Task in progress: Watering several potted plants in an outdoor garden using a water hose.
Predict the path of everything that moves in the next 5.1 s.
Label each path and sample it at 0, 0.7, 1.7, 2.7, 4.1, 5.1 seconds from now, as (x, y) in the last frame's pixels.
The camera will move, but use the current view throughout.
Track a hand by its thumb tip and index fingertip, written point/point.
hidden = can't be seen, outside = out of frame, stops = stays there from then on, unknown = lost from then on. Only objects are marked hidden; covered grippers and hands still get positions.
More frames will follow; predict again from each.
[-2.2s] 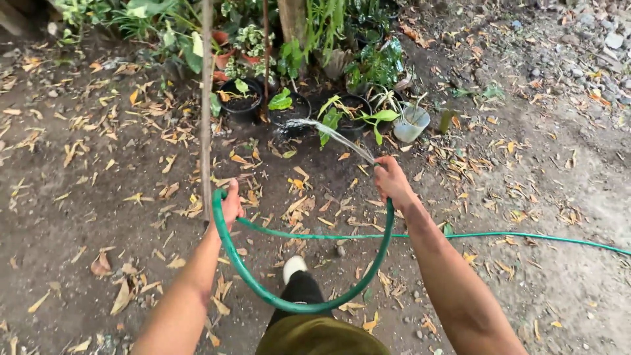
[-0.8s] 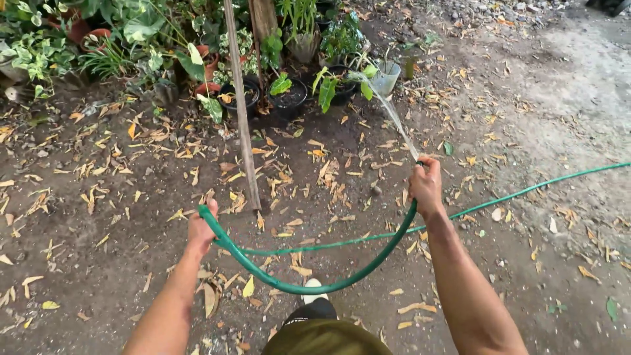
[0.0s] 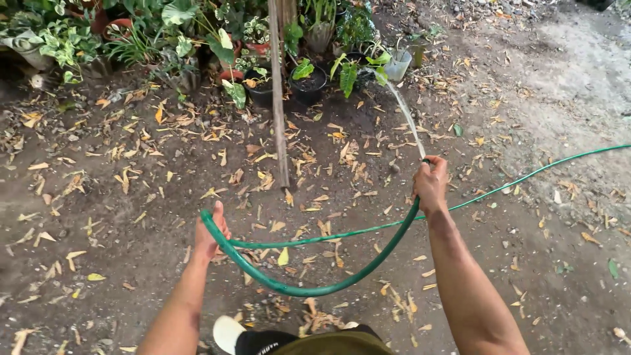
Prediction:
green garden hose: (314, 292) (219, 266) (120, 203) (22, 206) (101, 134) (113, 129)
left hand: (219, 202)/(216, 226) (86, 203)/(88, 228) outside outside (89, 44)/(82, 60) (101, 51)/(97, 66)
right hand: (422, 163)/(426, 158) (367, 163)/(374, 159) (290, 121)/(296, 117) (191, 128)/(199, 125) (221, 77)/(229, 76) (222, 66)/(230, 66)

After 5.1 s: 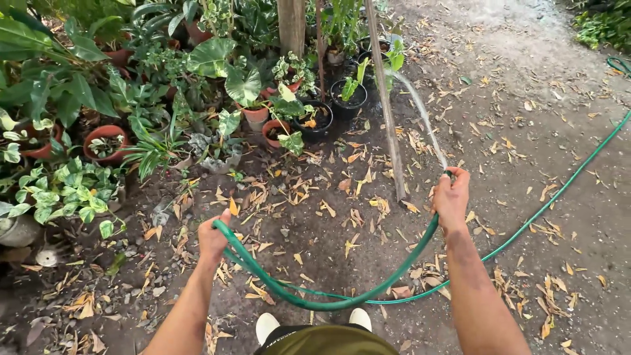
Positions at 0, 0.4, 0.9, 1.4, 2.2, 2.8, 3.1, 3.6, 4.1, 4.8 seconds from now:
green garden hose: (333, 307) (332, 313) (321, 327) (318, 335) (316, 335) (315, 329) (307, 323) (306, 325) stops
right hand: (444, 174)/(449, 169) (441, 177)/(445, 173) (416, 189)/(421, 184) (390, 194)/(390, 187) (383, 191)/(382, 186) (394, 189)/(395, 185) (394, 185)/(396, 179) (391, 188)/(393, 183) (389, 189)/(390, 183) (383, 190)/(385, 184)

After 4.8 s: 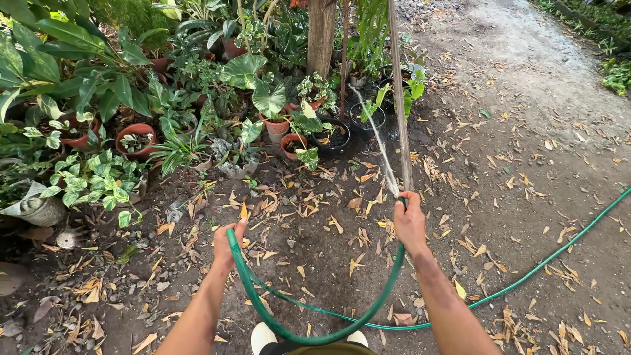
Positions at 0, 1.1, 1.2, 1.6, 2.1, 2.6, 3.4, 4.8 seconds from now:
left hand: (243, 219)/(241, 239) (238, 224)/(236, 243) stops
right hand: (400, 202)/(401, 197) (377, 208)/(377, 202) (377, 207)/(377, 201) (378, 207)/(378, 202) (386, 200)/(389, 193) (395, 198)/(396, 191) (388, 201)/(388, 194) (391, 197)/(390, 191)

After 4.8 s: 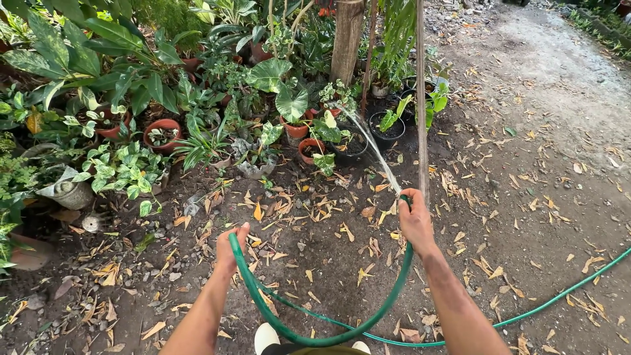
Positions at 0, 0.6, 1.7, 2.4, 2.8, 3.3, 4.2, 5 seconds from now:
left hand: (247, 224)/(244, 244) (244, 227)/(239, 244) (232, 229)/(226, 246) (231, 238)/(227, 256) (233, 235)/(230, 253) stops
right hand: (402, 202)/(401, 196) (406, 201)/(406, 195) (370, 218)/(369, 214) (369, 209)/(367, 206) (373, 208)/(371, 204) (371, 211)/(370, 206) (377, 210)/(376, 204) (381, 214)/(380, 210)

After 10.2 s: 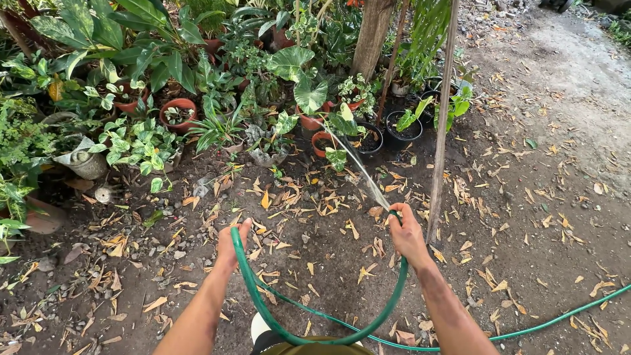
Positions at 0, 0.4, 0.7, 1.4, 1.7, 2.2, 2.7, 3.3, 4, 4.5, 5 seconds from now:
green garden hose: (322, 342) (324, 343) (325, 343) (328, 342) (331, 339) (328, 346) outside outside outside (317, 337) (325, 320)
left hand: (249, 220)/(242, 239) (250, 221)/(245, 240) (250, 222)/(246, 241) (252, 223)/(247, 240) (254, 223)/(247, 240) (254, 228)/(248, 244) (243, 231)/(239, 248) (230, 238)/(231, 251) (222, 241)/(221, 256) (226, 231)/(221, 248) (229, 215)/(224, 231)
right hand: (391, 217)/(389, 213) (393, 217)/(391, 213) (396, 218)/(394, 212) (408, 214)/(409, 209) (420, 215)/(422, 210) (415, 221)/(415, 217) (391, 223)/(392, 216) (395, 233)/(398, 225) (389, 219)/(390, 213) (404, 216)/(406, 212) (416, 217)/(420, 214)

